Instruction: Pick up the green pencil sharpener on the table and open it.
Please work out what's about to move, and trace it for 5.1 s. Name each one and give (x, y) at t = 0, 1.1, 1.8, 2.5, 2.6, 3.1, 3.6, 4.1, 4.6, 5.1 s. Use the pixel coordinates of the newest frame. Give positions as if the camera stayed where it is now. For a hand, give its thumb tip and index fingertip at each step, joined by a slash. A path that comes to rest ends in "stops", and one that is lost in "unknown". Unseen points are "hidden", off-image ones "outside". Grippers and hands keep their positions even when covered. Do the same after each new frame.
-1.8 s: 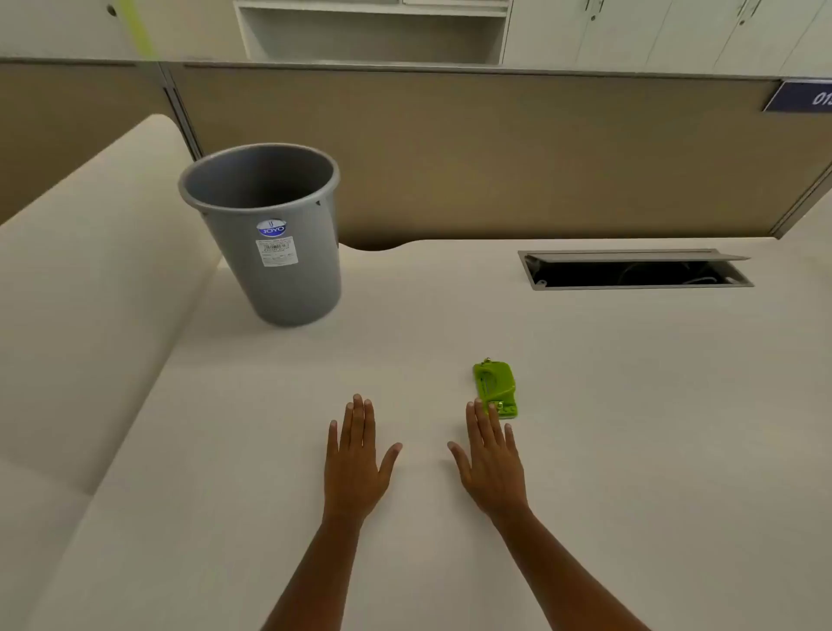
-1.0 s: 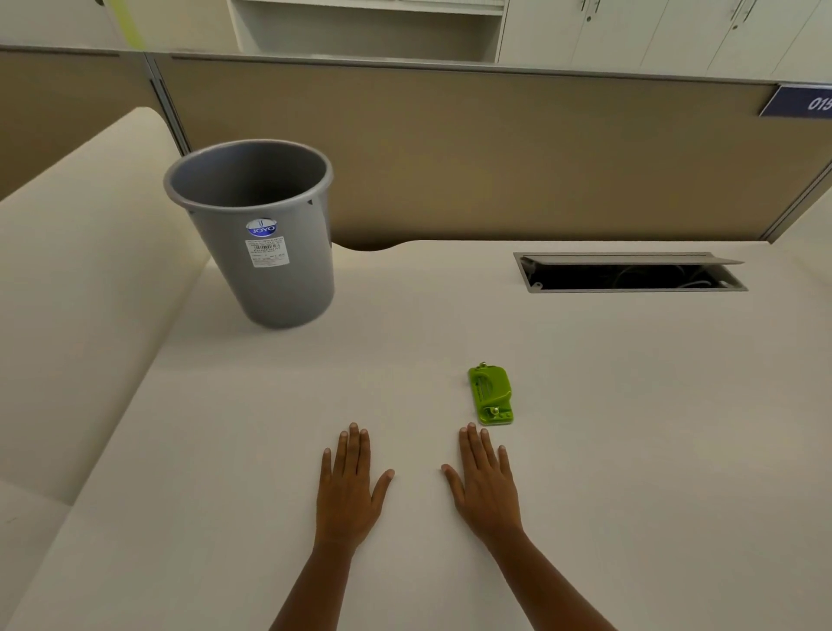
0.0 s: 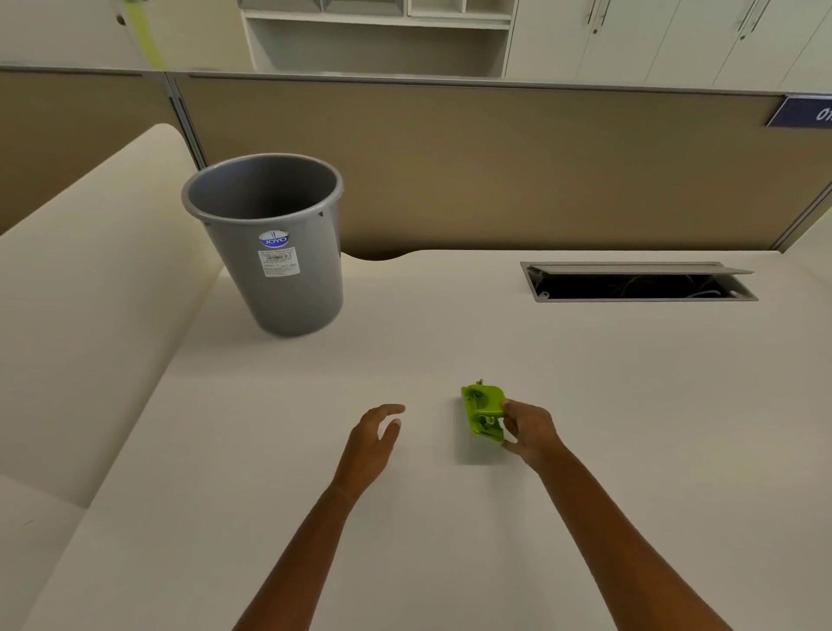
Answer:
green hole-punch-style sharpener body: (484, 410) (442, 415) (412, 420) (433, 441) (432, 441) (429, 438) (430, 438) (422, 431) (407, 412) (413, 417)
left hand: (395, 420)/(404, 409) (407, 410)/(422, 412) (394, 396)/(424, 387) (412, 407)/(445, 417) (413, 406)/(445, 416) (398, 402)/(442, 410) (407, 399)/(451, 415) (397, 393)/(446, 406) (367, 383)/(417, 382) (374, 386)/(423, 386)
right hand: (501, 410)/(498, 408) (458, 415)/(455, 408) (421, 442)/(411, 398) (429, 413)/(425, 412) (428, 411)/(425, 408) (440, 393)/(435, 416) (448, 392)/(457, 421) (454, 398)/(437, 411) (442, 420)/(428, 427) (452, 418)/(441, 423)

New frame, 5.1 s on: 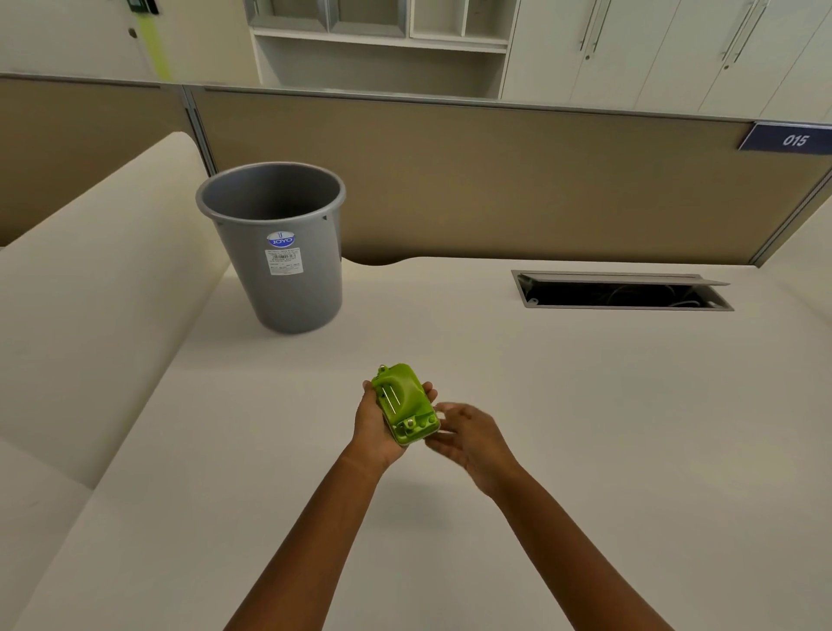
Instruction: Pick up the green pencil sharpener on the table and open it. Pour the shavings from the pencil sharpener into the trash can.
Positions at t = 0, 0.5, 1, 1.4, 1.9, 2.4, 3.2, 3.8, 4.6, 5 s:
green hole-punch-style sharpener body: (406, 403) (428, 394) (436, 379) (435, 378) (423, 394) (420, 397) (462, 368) (483, 386) (491, 423) (490, 426)
clear plastic shavings tray: hidden hidden hidden hidden hidden hidden (431, 395) (411, 398) stops
left hand: (370, 376)/(415, 377) (404, 383)/(434, 370) (411, 397)/(436, 388) (411, 398)/(432, 391) (395, 377)/(423, 362) (396, 380)/(426, 369) (413, 369)/(435, 358) (393, 371)/(415, 364) stops
right hand: (442, 405)/(431, 409) (427, 376)/(434, 396) (436, 364)/(448, 386) (431, 361)/(437, 375) (420, 379)/(422, 392) (428, 382)/(428, 396) (467, 374)/(454, 378) (486, 375)/(492, 390) (493, 413)/(503, 430) (501, 414)/(509, 417)

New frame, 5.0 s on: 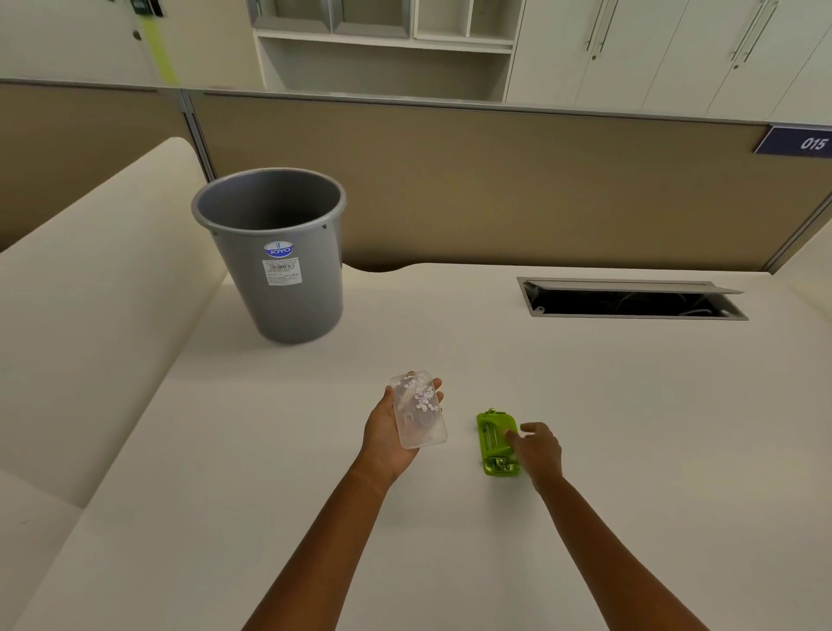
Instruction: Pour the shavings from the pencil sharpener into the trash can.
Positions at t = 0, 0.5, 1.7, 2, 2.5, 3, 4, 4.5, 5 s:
clear plastic shavings tray: (419, 411) (432, 401) (403, 341) (371, 281) (324, 199) (295, 196) (286, 220) (290, 213) (287, 194)
left hand: (393, 387)/(424, 379) (409, 376)/(426, 370) (299, 275)/(264, 256) (264, 222)/(213, 203) (233, 207)/(197, 195) (230, 197)/(200, 179) (236, 212)/(202, 187) stops
right hand: (507, 431)/(515, 434) (460, 393)/(426, 393) (416, 329)/(380, 329) (382, 272)/(349, 270) (331, 189)/(304, 189) (286, 176)/(285, 194) (252, 229)/(268, 235) (267, 202)/(281, 210) (273, 178)/(279, 192)

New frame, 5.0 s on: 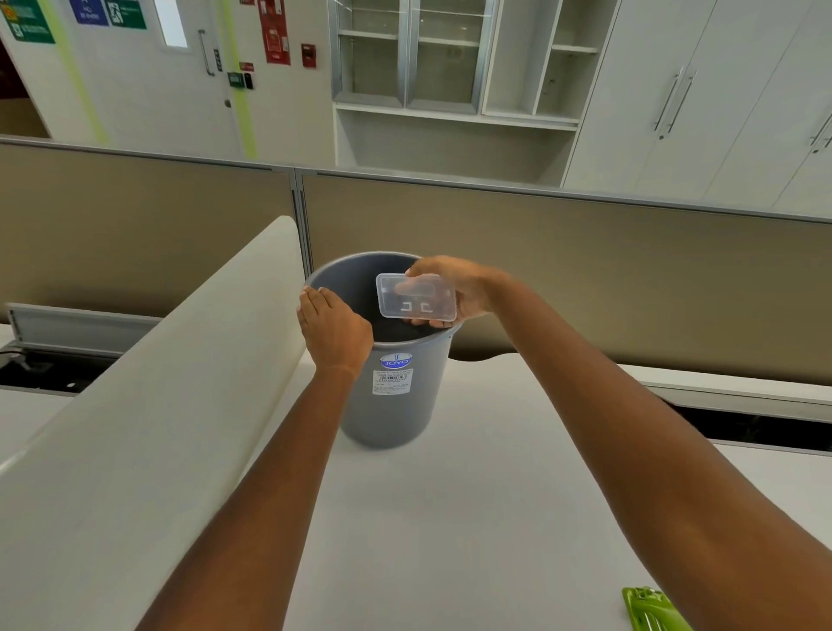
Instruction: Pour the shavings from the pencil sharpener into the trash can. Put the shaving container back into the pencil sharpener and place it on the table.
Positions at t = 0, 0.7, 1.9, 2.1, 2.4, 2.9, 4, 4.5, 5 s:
green hole-punch-style sharpener body: (654, 613) (654, 613) (654, 613) (654, 613) (654, 613) (654, 613) (654, 613) outside (606, 630)
clear plastic shavings tray: (416, 297) (412, 303) (409, 300) (401, 313) (410, 327) (480, 308) (555, 611) (565, 621) outside
left hand: (348, 311)/(317, 283) (370, 298)/(351, 293) (361, 294)/(356, 298) (350, 307)/(327, 283) (351, 306)/(317, 292) (369, 327)/(338, 306) (522, 577)/(569, 571) (537, 586)/(587, 594) (552, 593)/(604, 597)
right hand: (405, 280)/(404, 293) (396, 286)/(401, 292) (393, 281)/(399, 290) (383, 304)/(401, 323) (398, 315)/(404, 325) (497, 292)/(472, 299) (619, 629)/outside outside/(681, 626) (630, 621)/(618, 601)

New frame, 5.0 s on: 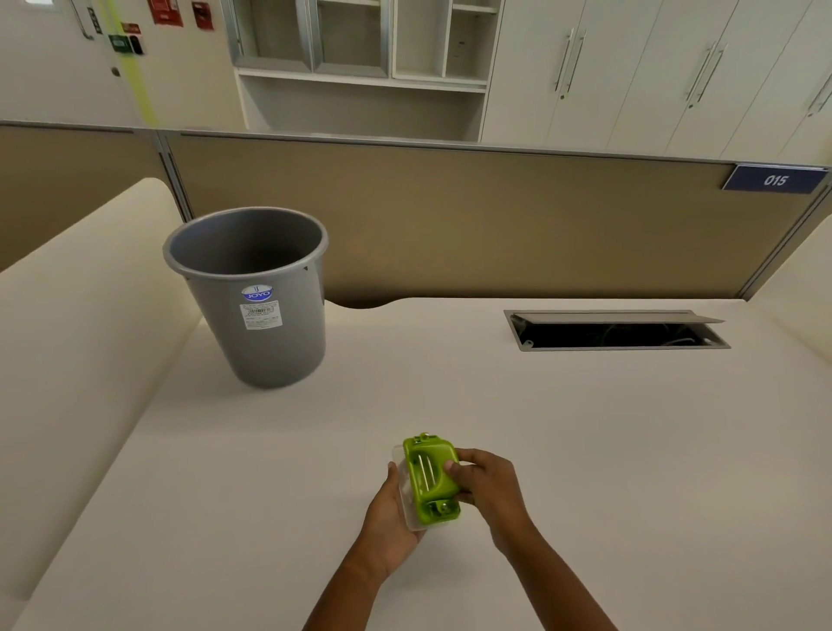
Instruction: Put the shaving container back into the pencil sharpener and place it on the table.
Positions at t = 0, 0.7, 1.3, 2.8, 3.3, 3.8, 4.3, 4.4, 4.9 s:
green hole-punch-style sharpener body: (432, 479) (425, 485) (428, 484) (434, 493) (427, 492) (429, 483) (437, 469) (445, 462) (451, 461)
left hand: (397, 464)/(436, 459) (396, 465)/(436, 465) (400, 458)/(433, 449) (415, 458)/(436, 463) (402, 463)/(419, 456) (403, 456)/(415, 448) (417, 457)/(436, 455) (431, 475)/(451, 471) (436, 497)/(454, 484)
right hand: (445, 466)/(441, 456) (438, 472)/(435, 461) (441, 472)/(440, 460) (452, 454)/(444, 453) (440, 473)/(431, 467) (457, 497)/(447, 500) (441, 457)/(450, 469) (448, 452)/(454, 464) (453, 452)/(459, 464)

